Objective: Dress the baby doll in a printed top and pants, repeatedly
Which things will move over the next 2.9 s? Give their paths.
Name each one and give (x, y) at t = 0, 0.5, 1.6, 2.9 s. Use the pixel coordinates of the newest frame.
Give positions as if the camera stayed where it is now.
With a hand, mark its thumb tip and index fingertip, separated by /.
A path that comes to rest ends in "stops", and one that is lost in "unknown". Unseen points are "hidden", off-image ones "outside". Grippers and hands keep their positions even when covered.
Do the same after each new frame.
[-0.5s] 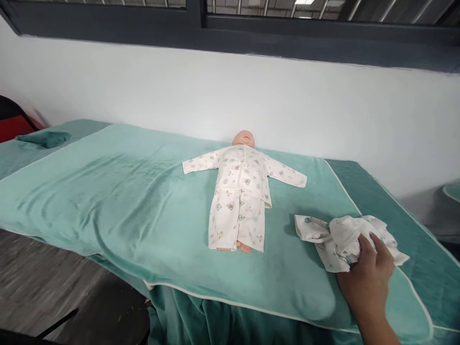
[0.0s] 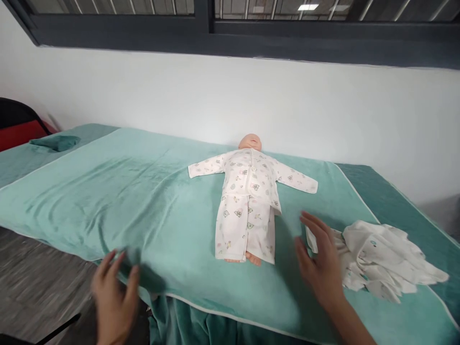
left hand: (153, 253)/(143, 238) (244, 166)/(254, 161) (244, 154)/(254, 150) (248, 161)/(256, 158)
right hand: (300, 237)/(299, 217) (249, 172)/(259, 174) (252, 151)/(255, 157) (260, 159)/(259, 159)

